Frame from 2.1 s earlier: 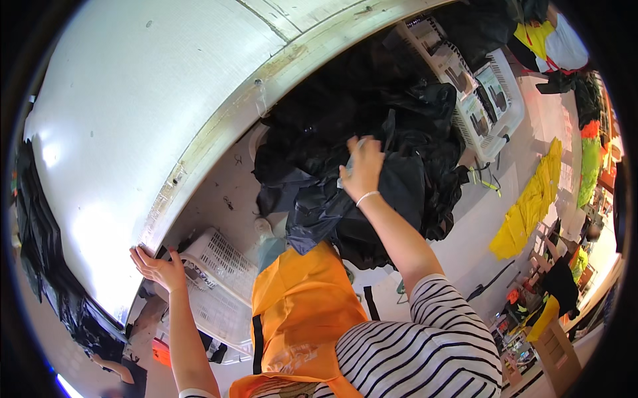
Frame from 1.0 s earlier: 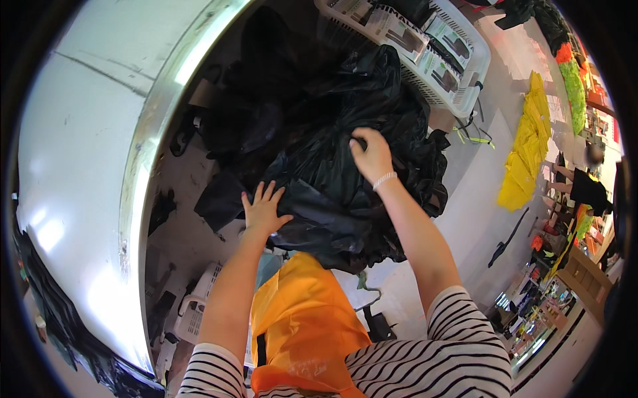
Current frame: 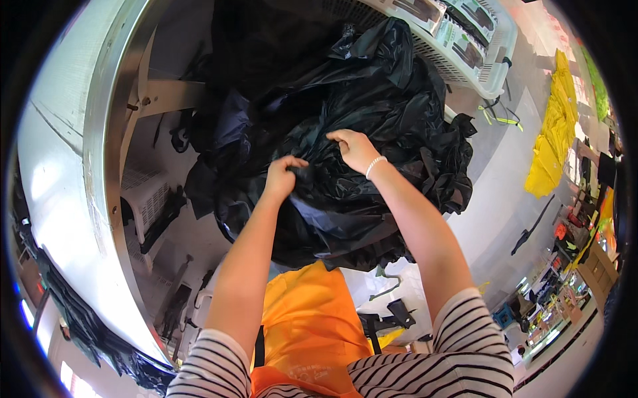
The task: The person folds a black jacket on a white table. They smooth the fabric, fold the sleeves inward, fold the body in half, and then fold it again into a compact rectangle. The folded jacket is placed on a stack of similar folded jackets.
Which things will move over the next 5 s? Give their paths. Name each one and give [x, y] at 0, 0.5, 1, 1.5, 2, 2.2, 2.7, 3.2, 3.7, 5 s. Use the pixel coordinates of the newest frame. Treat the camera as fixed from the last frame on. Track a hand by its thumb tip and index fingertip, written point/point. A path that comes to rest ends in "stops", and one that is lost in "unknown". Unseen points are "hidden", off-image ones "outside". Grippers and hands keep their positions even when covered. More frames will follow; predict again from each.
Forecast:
black jacket: [319, 189] [329, 187] [290, 325] [204, 377] outside outside outside [109, 276] [99, 272] [97, 314]
left hand: [294, 174]/[303, 169] [330, 274]/[330, 274] [257, 282]/[282, 267] [200, 375]/[206, 361] [170, 396]/[160, 389] [158, 397]/[148, 395] outside [98, 300]/[89, 302] [89, 289]/[94, 292] [109, 332]/[107, 325]
right hand: [337, 144]/[329, 132] [357, 199]/[376, 198] outside outside/[192, 390] unknown

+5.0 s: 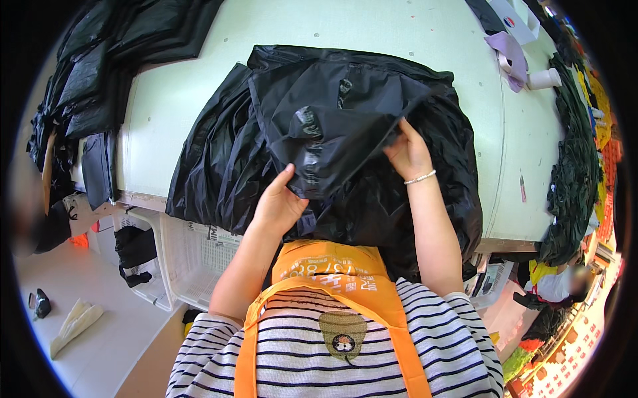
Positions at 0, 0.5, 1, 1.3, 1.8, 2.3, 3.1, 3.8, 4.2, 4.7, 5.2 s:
black jacket: [329, 154] [323, 154] [342, 155] [348, 155] [329, 146] [315, 146] [340, 150] [335, 149] [333, 136] [296, 131] [294, 132]
pink thread snips: [522, 187] [522, 187] [522, 187] [522, 187] [522, 187] [522, 187] [522, 187] [518, 184] [442, 95] [277, 43] [273, 45]
left hand: [291, 168]/[302, 165] [339, 177]/[345, 179] [334, 163]/[342, 167] [326, 165]/[337, 164] [291, 132]/[290, 124] [347, 178]/[348, 155] [323, 143]/[311, 116] [246, 76]/[239, 81] [261, 53]/[260, 52] [277, 60]/[281, 58] [277, 61]/[281, 58]
right hand: [402, 116]/[392, 113] [347, 166]/[344, 166] [329, 152]/[334, 148] [340, 142]/[333, 141] [422, 168]/[418, 162] [424, 137]/[434, 145] [331, 182]/[337, 152] [515, 187]/[517, 184] [445, 101]/[441, 92] [297, 62]/[301, 59] [296, 64]/[299, 64]

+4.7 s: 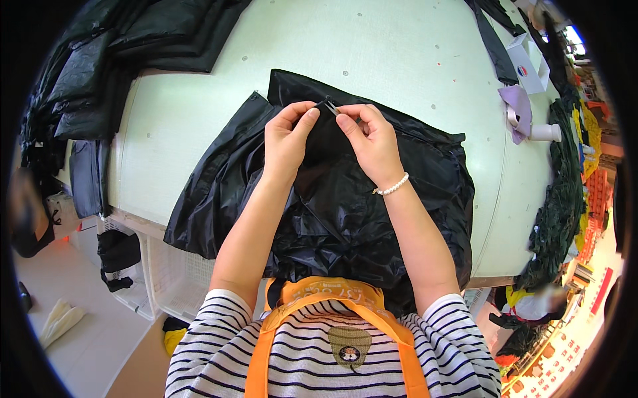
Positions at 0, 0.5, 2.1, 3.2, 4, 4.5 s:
black jacket: [327, 194] [324, 195] [349, 202] stops
pink thread snips: [336, 110] [335, 112] [485, 226] stops
left hand: [314, 110]/[317, 106] [314, 111]/[318, 107] [279, 151]/[267, 144] [366, 180]/[381, 167] [360, 208]/[374, 197] [358, 179]/[358, 170]
right hand: [337, 119]/[340, 115] [336, 120]/[337, 118] [426, 178]/[435, 165] [398, 161]/[400, 148] [377, 180]/[383, 182] [369, 174]/[377, 172]

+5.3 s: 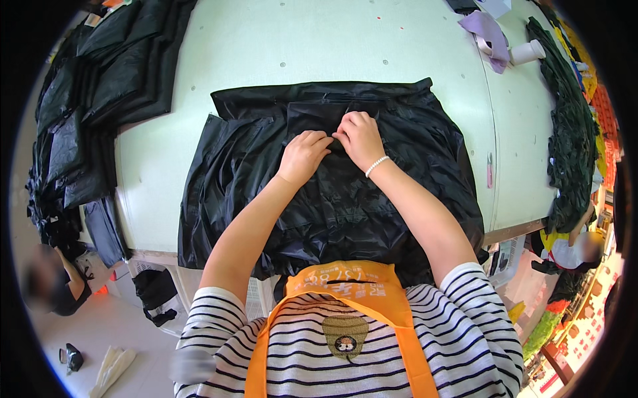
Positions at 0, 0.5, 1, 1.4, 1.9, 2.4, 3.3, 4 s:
black jacket: [329, 184] [333, 177] [333, 173] [333, 175] [325, 171] [334, 169] [339, 166] [340, 171]
left hand: [329, 152]/[330, 140] [331, 135]/[331, 121] [302, 96]/[304, 88] [299, 88]/[300, 82] [333, 109]/[337, 90] [367, 115]/[354, 85] [385, 98]/[371, 101] [276, 91]/[269, 87]
right hand: [335, 136]/[342, 133] [339, 126]/[339, 121] [342, 122]/[337, 113] [342, 116]/[338, 110] [340, 87]/[342, 79] [383, 98]/[380, 83] [386, 95]/[387, 93] [413, 93]/[417, 90]

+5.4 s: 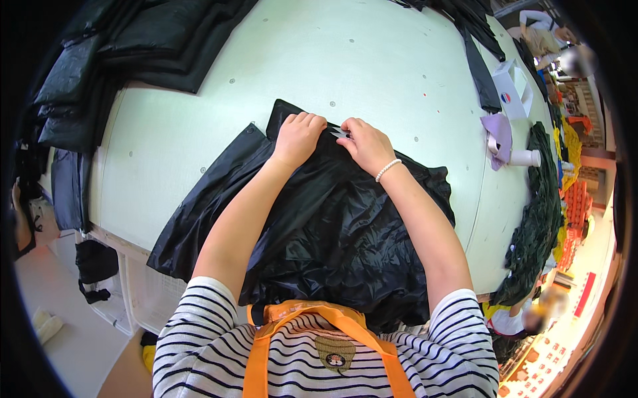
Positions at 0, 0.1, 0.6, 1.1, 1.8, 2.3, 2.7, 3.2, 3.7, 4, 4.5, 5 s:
black jacket: [324, 219] [323, 219] [317, 221] [303, 226] [302, 269] [293, 273] [292, 269] [289, 271] [285, 263] [287, 260] [285, 255] [320, 240]
pink thread snips: [344, 133] [338, 131] [335, 129] [307, 103] [303, 187] [294, 182] [295, 196] [279, 200] [285, 187] [302, 169] [275, 172] [346, 180]
left hand: [323, 127]/[322, 125] [322, 127]/[322, 125] [326, 153]/[324, 153] [247, 163]/[234, 141] [295, 172]/[297, 157] [295, 178]/[295, 169] [291, 171]/[284, 165] [290, 170]/[282, 166] [277, 167]/[281, 158] [272, 157]/[277, 152] [269, 153]/[274, 149] [251, 142]/[245, 129]
right hand: [340, 139]/[348, 131] [337, 138]/[344, 131] [332, 135]/[340, 125] [295, 114]/[300, 114] [323, 163]/[318, 158] [308, 169]/[318, 168] [320, 181]/[337, 162] [308, 180]/[318, 168] [285, 164]/[292, 162] [298, 152]/[308, 149] [279, 162]/[294, 152] [327, 169]/[346, 158]

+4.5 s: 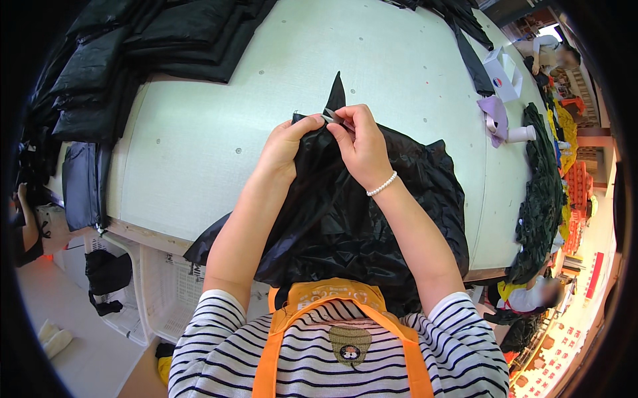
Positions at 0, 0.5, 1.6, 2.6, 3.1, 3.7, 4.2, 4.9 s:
black jacket: [334, 214] [358, 205] [424, 215] [370, 387] [442, 396] [387, 215] [346, 174] [318, 192]
pink thread snips: [340, 121] [377, 133] hidden hidden hidden hidden hidden hidden
left hand: [318, 120]/[320, 119] [295, 116]/[288, 106] [417, 196]/[401, 185] [320, 397]/[326, 384] unknown
right hand: [329, 126]/[340, 118] [365, 135]/[379, 127] [462, 200]/[450, 197] [454, 366]/[457, 364] unknown

